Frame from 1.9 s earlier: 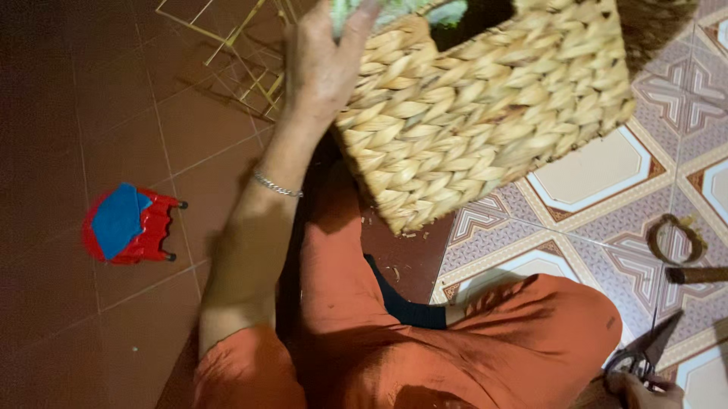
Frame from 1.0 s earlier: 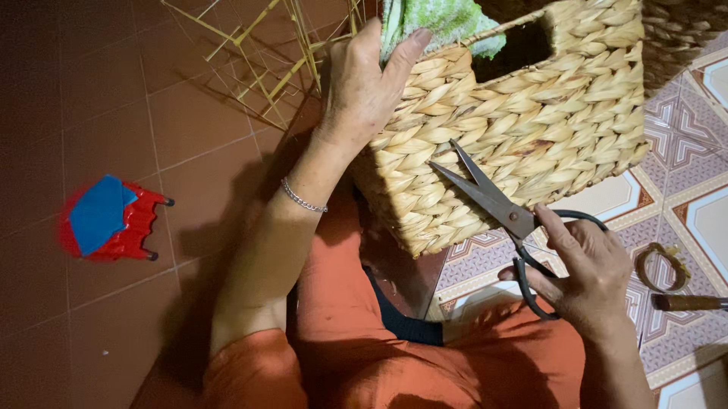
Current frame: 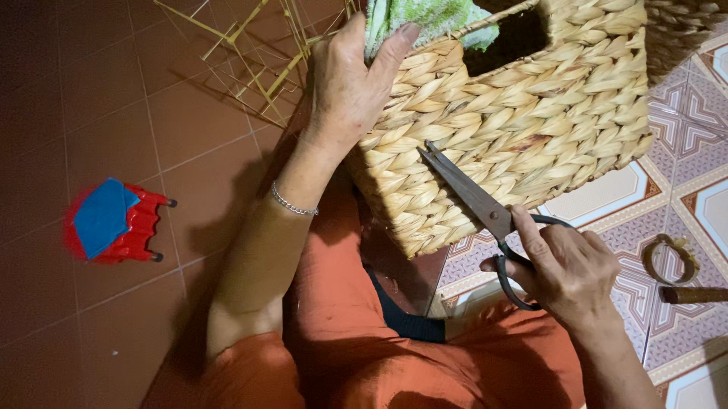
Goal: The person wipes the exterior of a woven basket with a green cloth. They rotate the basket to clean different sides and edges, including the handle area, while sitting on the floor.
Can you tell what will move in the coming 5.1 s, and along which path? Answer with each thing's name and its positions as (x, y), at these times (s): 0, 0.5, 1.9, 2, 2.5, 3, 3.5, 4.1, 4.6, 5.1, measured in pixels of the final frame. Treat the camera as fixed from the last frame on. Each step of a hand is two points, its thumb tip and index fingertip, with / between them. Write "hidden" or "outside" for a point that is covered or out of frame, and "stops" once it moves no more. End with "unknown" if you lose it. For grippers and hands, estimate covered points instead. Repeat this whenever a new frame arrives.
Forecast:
woven rectangular basket with handle slots: (500, 119) (497, 121) (525, 128) (530, 128) (490, 120) (498, 129) (484, 127) (476, 112) (468, 116) (498, 115)
green cloth: (427, 20) (419, 21) (446, 72) (440, 59) (551, 84) (367, 205) (643, 116) (410, 180) (627, 127) (396, 205)
black-handled scissors: (496, 218) (632, 216) (666, 351) stops
left hand: (411, 31)/(394, 41) (403, 33)/(392, 25) (415, 69)/(395, 62) (416, 76)/(396, 64) (367, 37)/(364, 13) (407, 76)/(398, 82) (407, 63)/(400, 70) (384, 44)/(382, 52) (387, 37)/(383, 42) (404, 65)/(391, 87)
right hand: (492, 258)/(520, 207) (587, 243)/(627, 223) (451, 201)/(503, 130) (414, 144)/(474, 52) (500, 119)/(565, 101) (387, 217)/(379, 202) (616, 129)/(649, 113) (428, 224)/(417, 191) (606, 158)/(630, 142) (419, 236)/(414, 217)

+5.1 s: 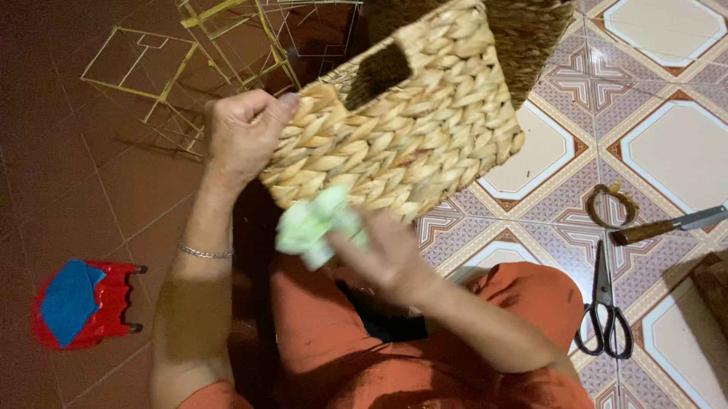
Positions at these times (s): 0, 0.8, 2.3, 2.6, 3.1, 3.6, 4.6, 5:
woven rectangular basket with handle slots: (392, 125) (398, 141) (406, 152) (387, 157) (380, 148) (364, 116) (348, 105) (341, 113)
green cloth: (318, 227) (304, 228) (348, 185) (454, 150) (518, 155) (349, 187) (309, 205) (520, 83)
left hand: (294, 99)/(290, 120) (301, 120)/(291, 143) (333, 140)/(327, 154) (315, 134)/(301, 170) (276, 108)/(259, 145) (244, 47)/(227, 92) (227, 30)/(218, 73) (224, 32)/(228, 56)
right hand: (349, 251)/(336, 235) (331, 245)/(321, 232) (351, 218)/(344, 196) (453, 170)/(452, 156) (517, 165)/(527, 148) (363, 213)/(361, 194) (333, 224)/(320, 209) (511, 96)/(518, 73)

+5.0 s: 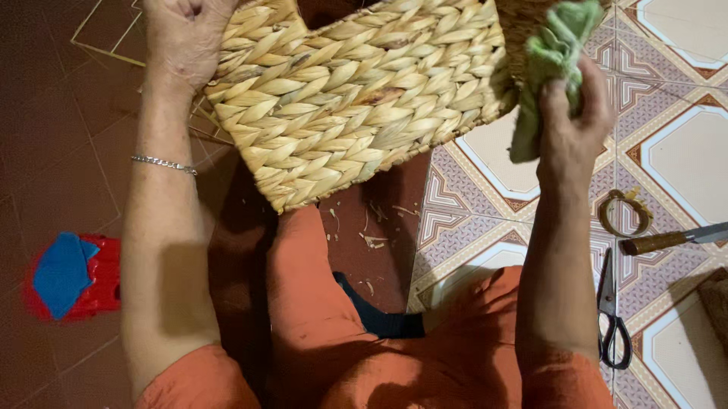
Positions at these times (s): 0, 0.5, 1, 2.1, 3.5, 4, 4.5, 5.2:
woven rectangular basket with handle slots: (353, 91) (324, 88) (316, 92) (322, 86) (355, 105) (362, 106) (351, 92) (356, 92)
green cloth: (554, 66) (500, 60) (498, 71) (510, 70) (520, 86) (507, 99) (355, 175) (320, 216)
left hand: outside/(233, 22) (394, 154)/(382, 121) (400, 160)/(411, 142) (418, 155)/(430, 157) (151, 211)/(103, 184) (288, 181)/(234, 147) (273, 165)/(223, 131) (267, 174)/(234, 140)
right hand: (542, 81)/(554, 55) (479, 91)/(509, 57) (477, 101)/(510, 70) (485, 98)/(524, 70) (459, 137)/(531, 81) (472, 135)/(513, 104) (375, 197)/(361, 179) (328, 258)/(322, 226)

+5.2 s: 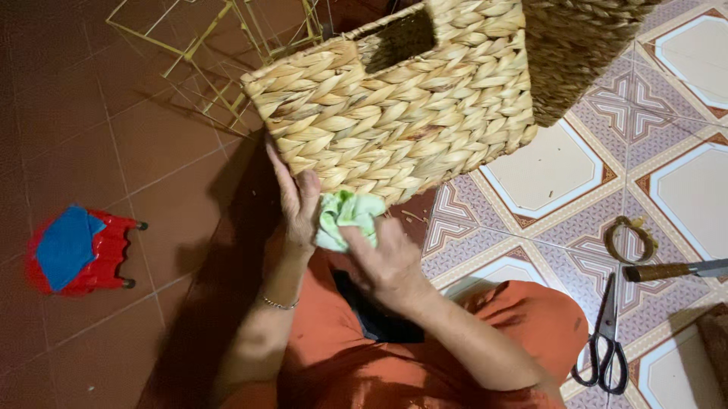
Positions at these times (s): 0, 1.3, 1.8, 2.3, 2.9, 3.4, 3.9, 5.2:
woven rectangular basket with handle slots: (398, 102) (407, 116) (415, 118) (407, 129) (418, 119) (399, 141) (359, 169) (397, 165)
green cloth: (347, 218) (521, 109) (398, 148) (558, 125) (396, 164) (548, 111) (491, 187) (441, 119)
left hand: (303, 171)/(271, 134) (320, 189)/(288, 152) (326, 198)/(296, 160) (318, 200)/(287, 164) (324, 195)/(296, 160) (315, 225)/(289, 194) (229, 247)/(231, 219) (241, 125)/(268, 105)
right hand: (349, 260)/(350, 228) (507, 135)/(528, 107) (403, 188)/(405, 147) (554, 137)/(566, 112) (404, 193)/(401, 160) (539, 127)/(542, 104) (486, 222)/(492, 188) (448, 153)/(449, 123)

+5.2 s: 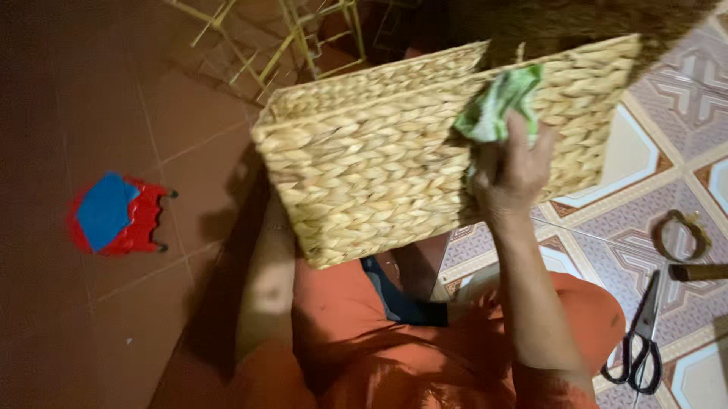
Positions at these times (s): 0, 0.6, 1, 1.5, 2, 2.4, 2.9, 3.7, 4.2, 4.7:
woven rectangular basket with handle slots: (438, 153) (425, 137) (429, 134) (414, 133) (409, 144) (405, 132) (403, 130) (418, 130) (427, 130) (430, 129)
green cloth: (498, 107) (459, 106) (399, 137) (498, 159) (453, 184) (570, 147) (414, 197) (637, 166) (606, 169) (603, 169)
left hand: (276, 106)/(302, 83) (271, 143)/(248, 118) (267, 150)/(248, 125) (254, 152)/(263, 125) (249, 153)/(261, 123) (255, 150)/(263, 125) (247, 153)/(260, 128) (281, 153)/(237, 135) (510, 210)/(534, 172) (515, 200)/(539, 173)
right hand: (501, 144)/(509, 112) (463, 133)/(460, 105) (410, 167)/(392, 135) (500, 184)/(506, 157) (443, 212)/(455, 187) (562, 183)/(589, 153) (405, 227)/(414, 200) (631, 172)/(645, 154) (594, 169)/(608, 153) (590, 170)/(604, 156)

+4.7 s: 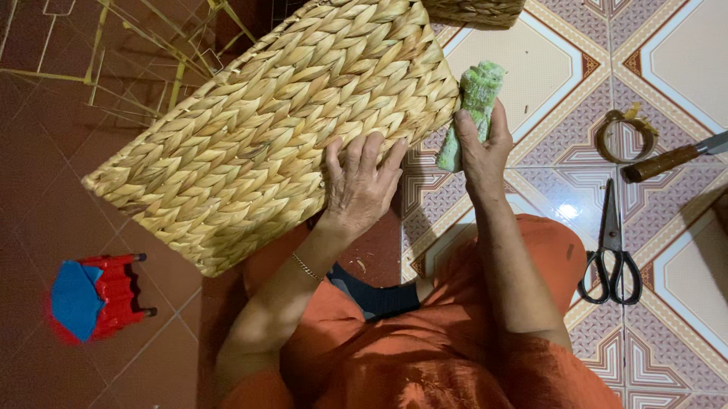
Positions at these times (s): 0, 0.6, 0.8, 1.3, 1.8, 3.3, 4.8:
woven rectangular basket with handle slots: (284, 134) (275, 140) (278, 138) (267, 136) stops
green cloth: (474, 108) (438, 109) (349, 176) (435, 99) (444, 111) (271, 209) (400, 10)
left hand: (400, 171)/(401, 141) (345, 197)/(329, 156) (334, 198)/(325, 162) (340, 201)/(323, 159) (302, 234)/(269, 197) (167, 238)/(158, 210) (166, 240)/(165, 212)
right hand: (461, 115)/(474, 93) (423, 138)/(437, 109) (348, 198)/(347, 176) (433, 131)/(443, 99) (433, 136)/(442, 108) (298, 241)/(264, 212) (397, 57)/(399, 15)

